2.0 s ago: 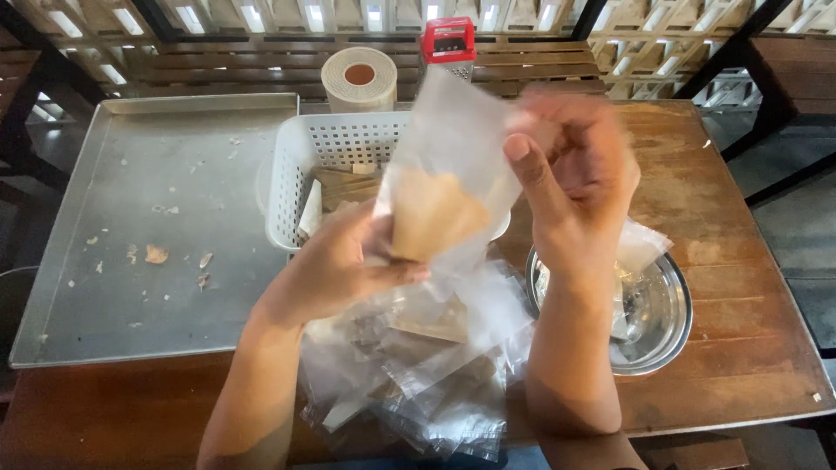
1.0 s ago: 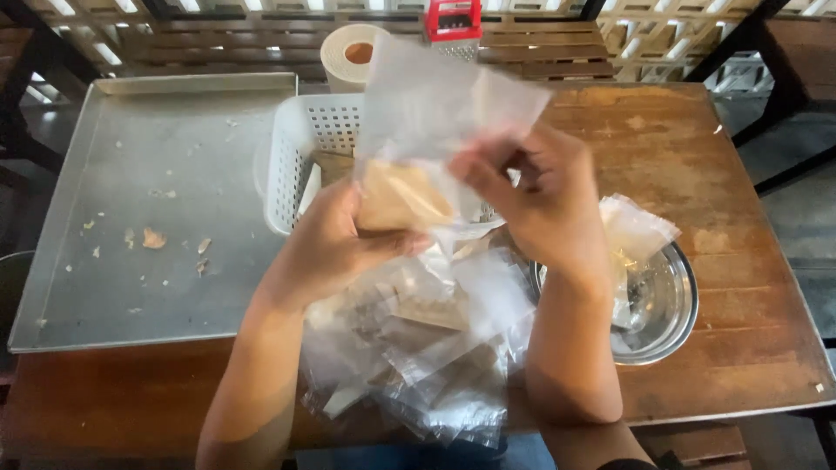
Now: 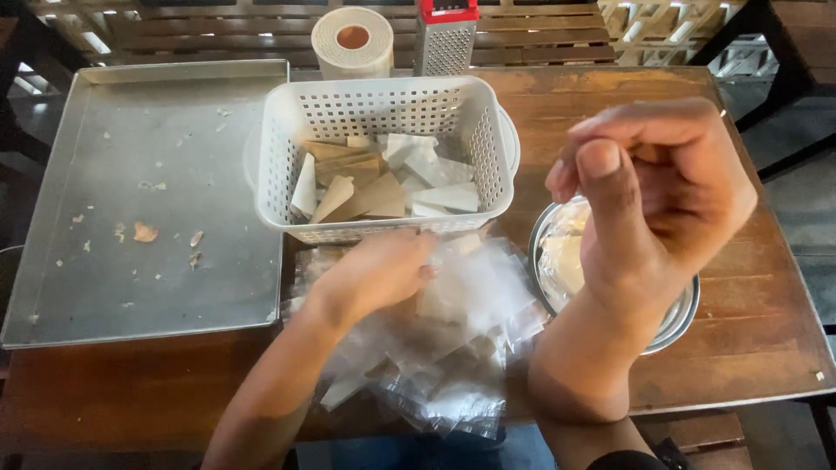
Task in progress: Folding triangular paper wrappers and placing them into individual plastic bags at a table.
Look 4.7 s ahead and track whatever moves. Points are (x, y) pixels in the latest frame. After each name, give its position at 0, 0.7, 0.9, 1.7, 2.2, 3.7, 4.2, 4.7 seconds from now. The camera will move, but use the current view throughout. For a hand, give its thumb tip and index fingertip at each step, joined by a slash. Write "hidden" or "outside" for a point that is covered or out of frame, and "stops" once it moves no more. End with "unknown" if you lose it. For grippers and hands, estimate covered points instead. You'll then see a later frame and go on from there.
clear plastic bag with a brown paper wrapper: (451, 285) (394, 301) stops
clear plastic bag: hidden hidden (613, 218) (621, 215) (617, 212) (412, 242) (412, 232) (389, 191)
left hand: (426, 272)/(422, 258) (407, 245)/(411, 207) (401, 253)/(399, 217) (409, 259)/(406, 226) (405, 260)/(405, 225) (407, 230)/(436, 168) (389, 272)/(428, 222) (358, 212)/(365, 208)
right hand: (599, 143)/(596, 144) (755, 160)/(743, 177) (636, 205)/(633, 204) (627, 232)/(638, 214) (627, 231)/(632, 230) (386, 347)/(396, 345) (457, 207)/(422, 131) (431, 185)/(451, 191)

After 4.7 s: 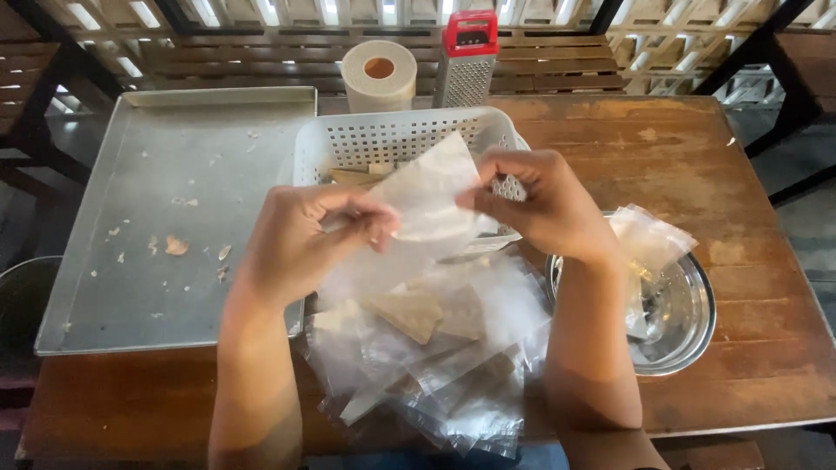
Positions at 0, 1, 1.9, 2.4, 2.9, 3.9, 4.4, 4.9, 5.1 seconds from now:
clear plastic bag: (418, 209) (418, 236) (415, 236) (419, 243) (331, 196) (330, 203) (405, 246) (408, 257) (413, 252)
brown triangular paper wrapper: hidden hidden hidden hidden (395, 221) (388, 166) (405, 147) (422, 161) (448, 149)
left hand: (392, 227)/(396, 224) (412, 206)/(422, 227) (423, 207)/(423, 238) (422, 222)/(418, 220) (320, 182)/(306, 173) (312, 186)/(317, 190) (400, 215)/(400, 214) (410, 228)/(414, 220) (406, 223)/(408, 214)
right hand: (458, 203)/(476, 210) (451, 198)/(444, 198) (459, 196)/(448, 201) (450, 207)/(445, 200) (438, 190)/(437, 185) (414, 165)/(422, 159) (424, 174)/(437, 139) (465, 155)/(456, 103) (451, 159)/(456, 168)

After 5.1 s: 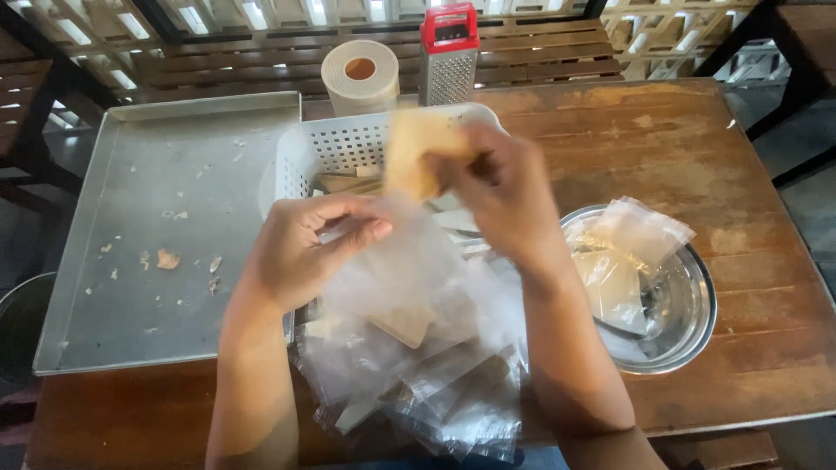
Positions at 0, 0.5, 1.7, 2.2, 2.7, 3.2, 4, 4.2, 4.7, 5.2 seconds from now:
clear plastic bag: (396, 258) (367, 228) (406, 238) (413, 239) (416, 235) (417, 209) (440, 197) (445, 193) (418, 319) (402, 336)
brown triangular paper wrapper: (421, 153) (486, 124) (423, 148) (420, 155) (397, 202) (399, 209) (424, 242) (430, 247) (410, 322) (394, 342)
left hand: (385, 231)/(388, 220) (370, 216)/(372, 211) (397, 220)/(402, 215) (411, 232)/(416, 223) (405, 219)/(410, 198) (413, 235)/(404, 185) (419, 248)/(422, 198) (422, 244)/(430, 220) (436, 296)/(409, 313) (429, 279)/(437, 250)
right hand: (427, 162)/(433, 172) (500, 131)/(514, 142) (459, 140)/(452, 161) (447, 148)/(450, 123) (427, 178)/(416, 175) (421, 189)/(425, 187) (468, 202)/(461, 202) (472, 186)/(484, 175) (635, 146)/(645, 147) (673, 177)/(676, 180)

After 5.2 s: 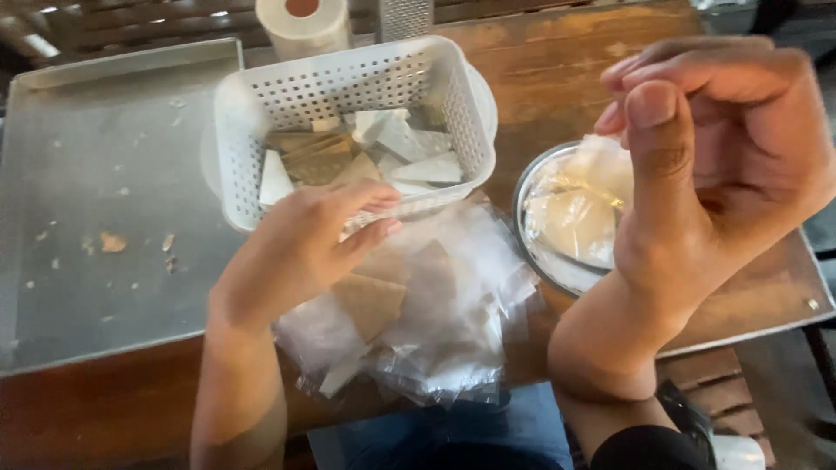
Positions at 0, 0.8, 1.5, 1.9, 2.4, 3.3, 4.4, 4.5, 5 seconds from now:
clear plastic bag: hidden (605, 163) (605, 159) (628, 153) (403, 226) (322, 233) (362, 194) (362, 192) (370, 207)
left hand: (394, 234)/(401, 201) (364, 258)/(370, 212) (362, 261)/(373, 212) (375, 260)/(392, 227) (372, 177)/(384, 235) (337, 270)/(340, 155) (324, 210)/(332, 140) (325, 212)/(331, 134) (342, 194)/(356, 200)
right hand: (653, 76)/(655, 85) (617, 172)/(618, 153) (631, 166)/(638, 166) (713, 117)/(715, 137) (418, 303)/(429, 300) (370, 208)/(335, 130) (387, 146)/(416, 170) (390, 144)/(406, 163) (386, 150)/(385, 148)

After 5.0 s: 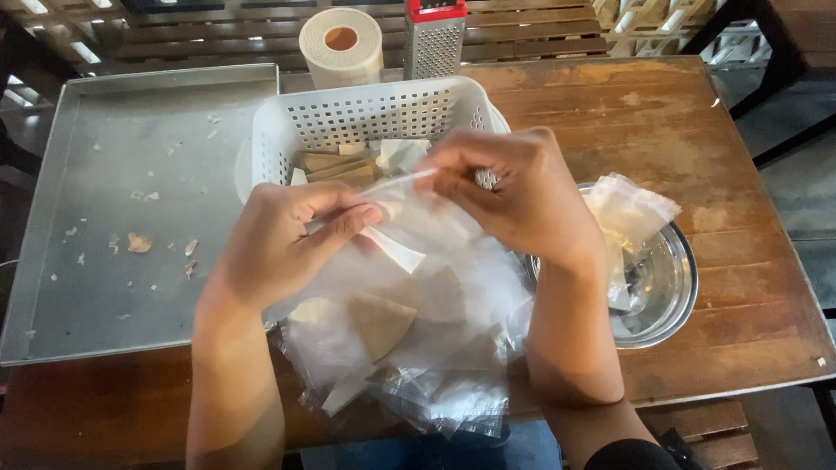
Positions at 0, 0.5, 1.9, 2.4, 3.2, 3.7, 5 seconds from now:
clear plastic bag: (398, 232) (394, 229) (230, 189) (220, 195) (370, 259) (402, 242) (381, 226)
brown triangular paper wrapper: (364, 208) (364, 208) (364, 208) (350, 211) (439, 119) (422, 126) (394, 138)
left hand: (375, 219)/(385, 225) (372, 225)/(380, 224) (199, 137)/(174, 134) (198, 159)/(181, 151) (369, 226)/(374, 225) (397, 215)/(405, 205) (365, 168)/(358, 222)
right hand: (419, 181)/(419, 179) (419, 177)/(445, 207) (413, 152)/(412, 126) (363, 188)/(399, 216) (465, 93)/(485, 68) (441, 113)/(473, 35) (429, 125)/(450, 100)

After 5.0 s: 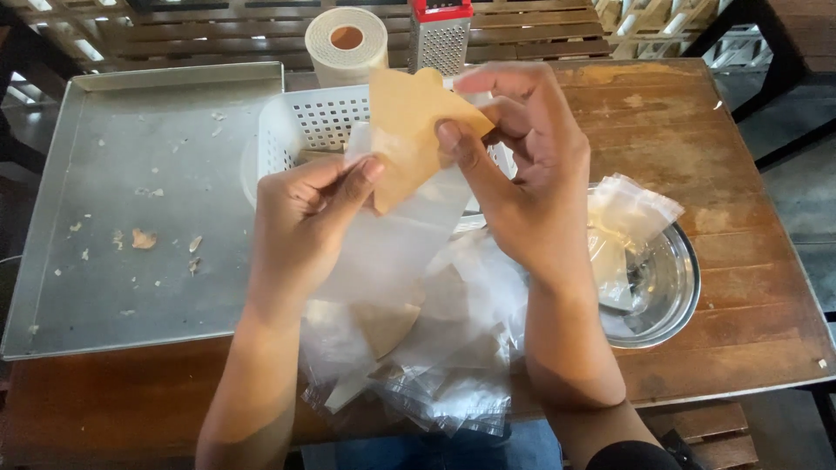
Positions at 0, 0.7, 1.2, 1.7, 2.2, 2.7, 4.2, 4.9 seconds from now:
clear plastic bag: (392, 222) (390, 221) (385, 222) (399, 202) (406, 202) (416, 177) (439, 165) (458, 172)
brown triangular paper wrapper: (415, 131) (400, 167) (385, 198) (408, 147) (387, 183) (393, 181) (404, 178) (386, 207)
left hand: (377, 164)/(368, 218) (363, 154)/(360, 205) (347, 148)/(367, 178) (405, 214)/(402, 197) (409, 210)/(408, 188) (410, 222)/(418, 191) (411, 212)/(416, 196) (379, 230)/(382, 221)
right hand: (443, 121)/(464, 96) (431, 145)/(436, 131) (405, 197)/(408, 165) (469, 124)/(470, 122) (472, 134)/(476, 134) (475, 132)/(484, 134) (474, 128)/(505, 137) (580, 76)/(565, 103)

